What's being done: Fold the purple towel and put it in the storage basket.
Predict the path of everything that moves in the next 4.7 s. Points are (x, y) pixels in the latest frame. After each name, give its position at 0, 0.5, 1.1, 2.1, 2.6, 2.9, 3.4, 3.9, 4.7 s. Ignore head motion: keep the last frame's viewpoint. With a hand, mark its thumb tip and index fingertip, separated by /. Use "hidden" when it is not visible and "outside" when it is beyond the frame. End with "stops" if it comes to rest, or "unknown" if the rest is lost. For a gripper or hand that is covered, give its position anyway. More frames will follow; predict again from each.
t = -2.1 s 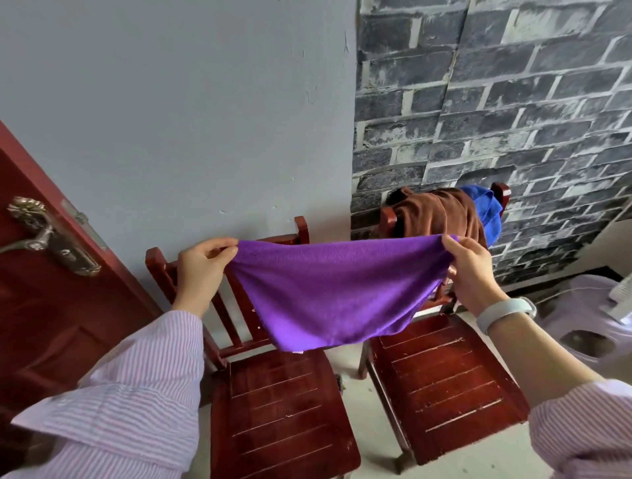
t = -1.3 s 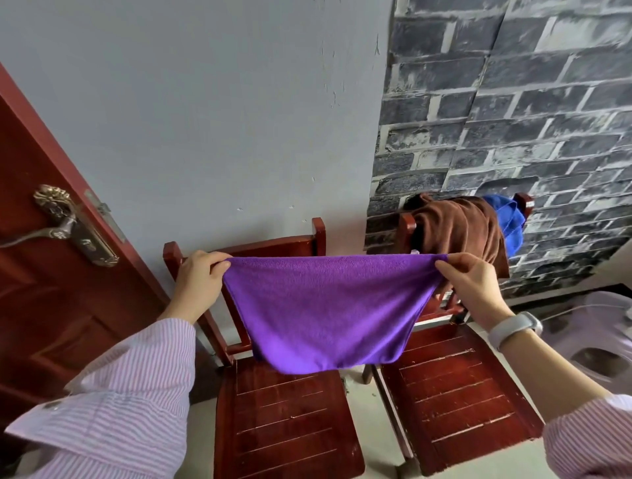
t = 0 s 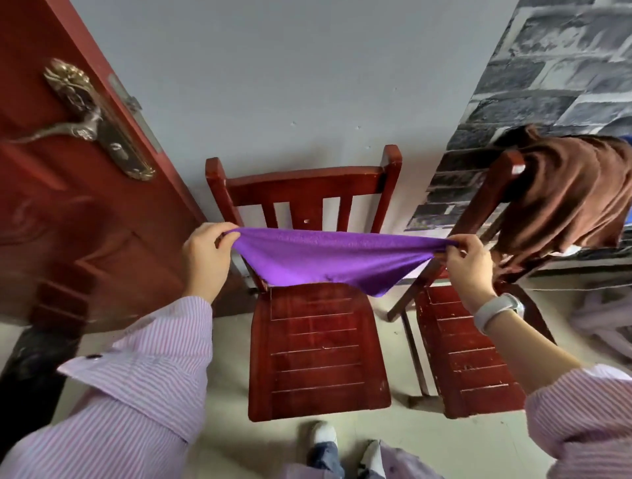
purple towel: (334, 259) (323, 343) (324, 358) (325, 357) (327, 357) (326, 357) (325, 353) (325, 349) (333, 301)
left hand: (233, 233)/(233, 228) (254, 382)/(256, 378) (268, 377)/(271, 373) (280, 313)/(279, 306) (276, 310)/(276, 311) (279, 312)/(278, 312) (270, 310)/(271, 304) (261, 313)/(266, 306) (241, 268)/(240, 264)
right hand: (451, 248)/(444, 239) (403, 391)/(399, 386) (380, 386)/(376, 388) (371, 308)/(371, 308) (373, 308)/(372, 309) (374, 308)/(374, 308) (388, 307)/(385, 307) (415, 323)/(413, 319) (456, 272)/(451, 267)

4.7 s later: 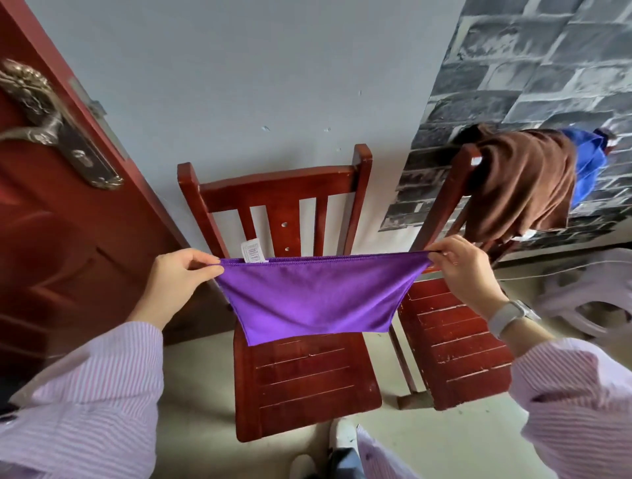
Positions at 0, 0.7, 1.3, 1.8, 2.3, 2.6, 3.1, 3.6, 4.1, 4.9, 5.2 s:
purple towel: (318, 294) (302, 270) (309, 344) (309, 354) (306, 341) stops
left hand: (221, 268)/(219, 263) (203, 255)/(208, 250) (238, 410)/(244, 403) (254, 406)/(255, 399) (247, 327)/(249, 324) (248, 324)/(248, 322) (249, 321)/(247, 323) (249, 318)/(245, 319) (258, 319)/(260, 320) (256, 317)/(253, 310) (283, 330)/(280, 318)
right hand: (433, 254)/(427, 251) (399, 233)/(395, 230) (390, 365)/(387, 366) (384, 381)/(381, 381) (353, 305)/(353, 307) (353, 301)/(353, 303) (354, 305)/(356, 305) (354, 301)/(354, 297) (301, 309)/(298, 312) (304, 308)/(300, 306) (310, 328)/(305, 315)

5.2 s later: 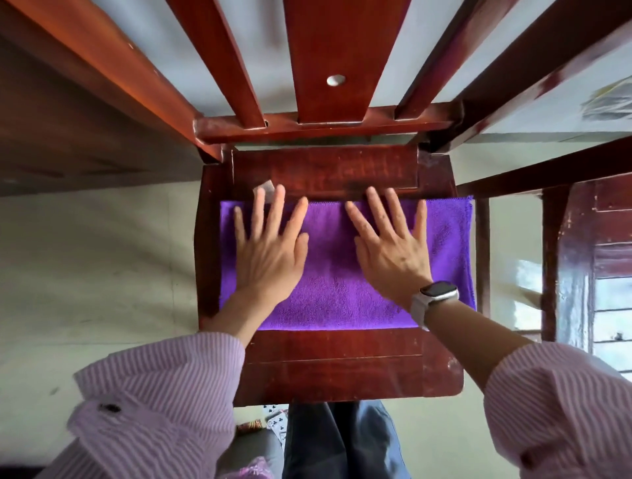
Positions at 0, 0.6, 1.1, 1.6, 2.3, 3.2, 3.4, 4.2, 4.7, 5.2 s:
purple towel: (344, 265) (347, 264) (355, 267) (305, 271) (287, 278) (269, 275) (263, 277) (287, 267) (328, 254) (328, 259)
left hand: (301, 236)/(298, 205) (328, 255)/(323, 215) (348, 276)/(342, 250) (309, 295)/(306, 281) (289, 312)/(280, 301) (224, 300)/(223, 309) (227, 298)/(211, 274) (278, 233)/(279, 200) (265, 238)/(254, 219) (281, 232)/(287, 237)
right hand: (359, 240)/(352, 208) (460, 229)/(455, 231) (470, 252)/(463, 249) (363, 216)/(345, 203) (294, 218)/(292, 214) (216, 192)/(222, 177) (278, 230)/(257, 202) (303, 294)/(343, 274) (400, 219)/(417, 215) (374, 257)/(382, 265)

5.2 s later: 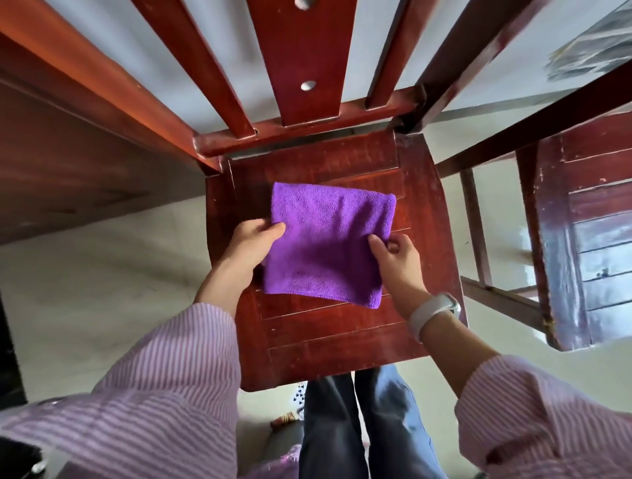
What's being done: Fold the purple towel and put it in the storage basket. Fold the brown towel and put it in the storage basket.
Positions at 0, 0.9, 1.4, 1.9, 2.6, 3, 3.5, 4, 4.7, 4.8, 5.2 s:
purple towel: (328, 243) outside hidden hidden hidden outside outside outside hidden hidden hidden
left hand: (282, 225)/(288, 228) outside unknown
right hand: (369, 235)/(377, 241) outside unknown

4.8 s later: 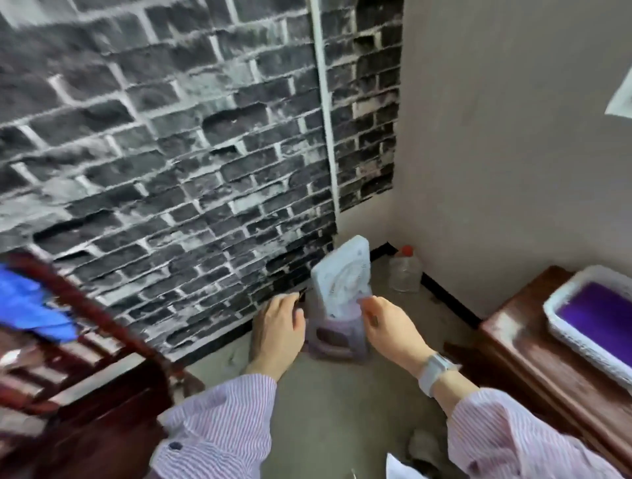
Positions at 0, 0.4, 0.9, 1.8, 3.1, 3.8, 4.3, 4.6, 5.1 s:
brown towel: (15, 351) (15, 351) (15, 351) (6, 318) outside outside outside outside outside
left hand: (306, 304)/(304, 289) outside outside outside outside outside outside outside outside
right hand: (373, 308)/(364, 298) (40, 446)/(43, 447) outside outside outside outside outside outside outside

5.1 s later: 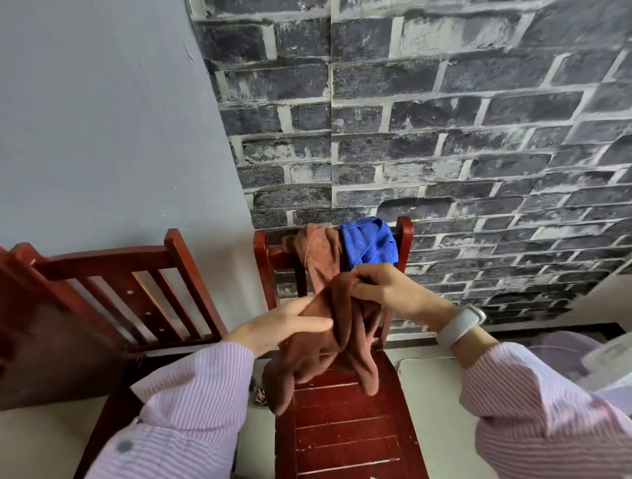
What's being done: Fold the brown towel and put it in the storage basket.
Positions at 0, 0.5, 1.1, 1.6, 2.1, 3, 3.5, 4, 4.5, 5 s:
brown towel: (331, 336) (340, 343) (367, 331) (348, 316) (345, 334) (342, 379) (364, 386) (359, 373) (345, 374) (347, 430)
left hand: (336, 325)/(344, 308) (349, 266)/(352, 275) (348, 301)/(343, 286) (351, 263)/(354, 261) (287, 297)/(296, 286) (269, 340)/(276, 339) (296, 368)/(299, 351) (277, 329)/(276, 324) (267, 393)/(276, 378) outside
right hand: (344, 288)/(353, 291) (341, 347)/(344, 332) (355, 275)/(351, 276) (372, 324)/(364, 326) (403, 300)/(394, 290) (424, 391)/(424, 370) (456, 376)/(446, 364) (448, 338)/(446, 332) (429, 389)/(427, 381) outside

